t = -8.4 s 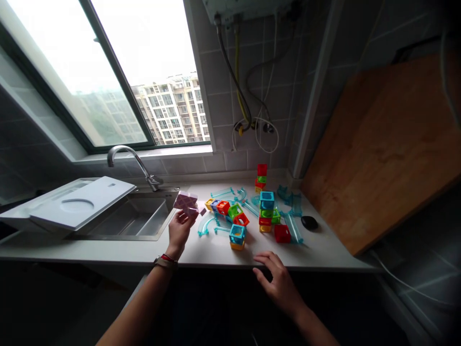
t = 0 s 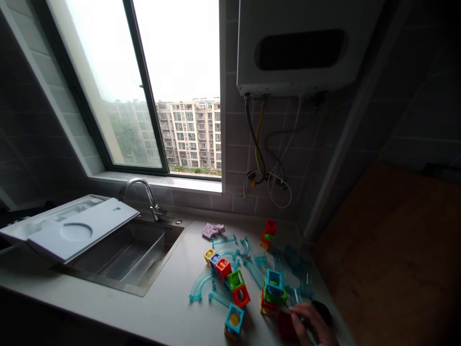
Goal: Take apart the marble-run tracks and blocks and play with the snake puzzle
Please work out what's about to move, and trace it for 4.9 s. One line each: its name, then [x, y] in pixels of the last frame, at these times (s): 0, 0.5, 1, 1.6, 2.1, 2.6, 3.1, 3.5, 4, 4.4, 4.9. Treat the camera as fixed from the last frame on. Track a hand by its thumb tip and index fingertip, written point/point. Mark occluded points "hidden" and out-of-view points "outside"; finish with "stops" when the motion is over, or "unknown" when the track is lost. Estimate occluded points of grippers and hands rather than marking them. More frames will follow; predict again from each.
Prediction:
teal marble-run cube: [274, 283] [274, 283] [274, 283] [272, 279] [254, 313] outside outside outside outside [281, 332] outside
teal marble-run cube: [234, 320] [234, 320] [234, 320] [234, 320] [234, 320] [234, 320] [234, 320] [234, 320] [234, 320] [237, 317] [248, 339]
yellow marble-run cube: [232, 334] [232, 334] [232, 334] [232, 334] [232, 334] [232, 334] [232, 334] [232, 334] [232, 334] [231, 330] [231, 324]

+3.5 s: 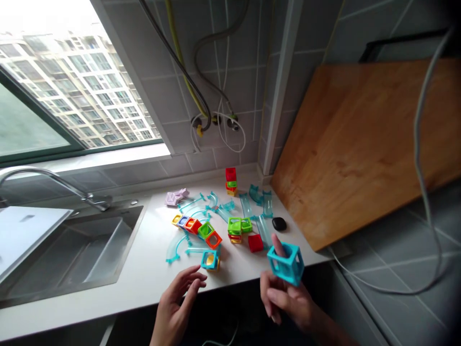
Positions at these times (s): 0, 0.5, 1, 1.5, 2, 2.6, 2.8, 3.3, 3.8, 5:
teal marble-run cube: [286, 262] [291, 253] [246, 255] [235, 279] [241, 278] [239, 273] [239, 273] [239, 267] [253, 266] [264, 271]
teal marble-run cube: [210, 259] [210, 259] [211, 260] [222, 272] [222, 277] [222, 271] [222, 272] [223, 268] [237, 266] [249, 264]
yellow marble-run cube: [215, 266] [215, 266] [213, 266] [211, 265] [209, 279] [207, 270] [208, 270] [207, 266] [205, 266] [192, 265]
left hand: [196, 283]/[199, 270] [210, 278]/[202, 249] [218, 268]/[211, 246] [215, 275]/[228, 255] [221, 291]/[228, 266] [221, 295]/[224, 252] [222, 294]/[224, 253] [221, 287]/[220, 248] [209, 257]/[213, 245] [191, 256]/[193, 256]
right hand: [265, 299]/[252, 254] [267, 270]/[258, 247] [242, 290]/[232, 273] [235, 314]/[229, 307] [241, 302]/[247, 298] [244, 284]/[245, 287] [243, 285]/[244, 287] [241, 285]/[245, 286] [240, 285]/[252, 295] [256, 280]/[255, 291]

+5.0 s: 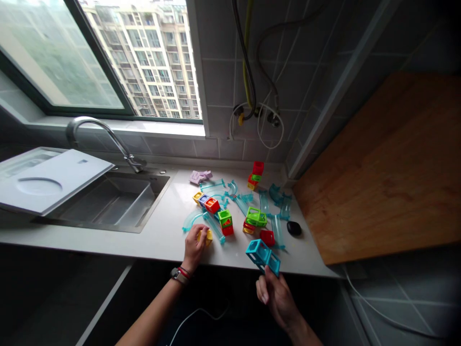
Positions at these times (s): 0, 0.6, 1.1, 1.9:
teal marble-run cube: [271, 263] [263, 263] [246, 274] [246, 280]
teal marble-run cube: [257, 253] [249, 254] [227, 273] [226, 275]
left hand: [207, 228]/[208, 230] [206, 236]/[206, 232] [235, 297]/[236, 257] [233, 296]/[233, 264]
right hand: [265, 267]/[260, 276] [262, 267]/[255, 287] [241, 292]/[235, 299] [245, 299]/[242, 264]

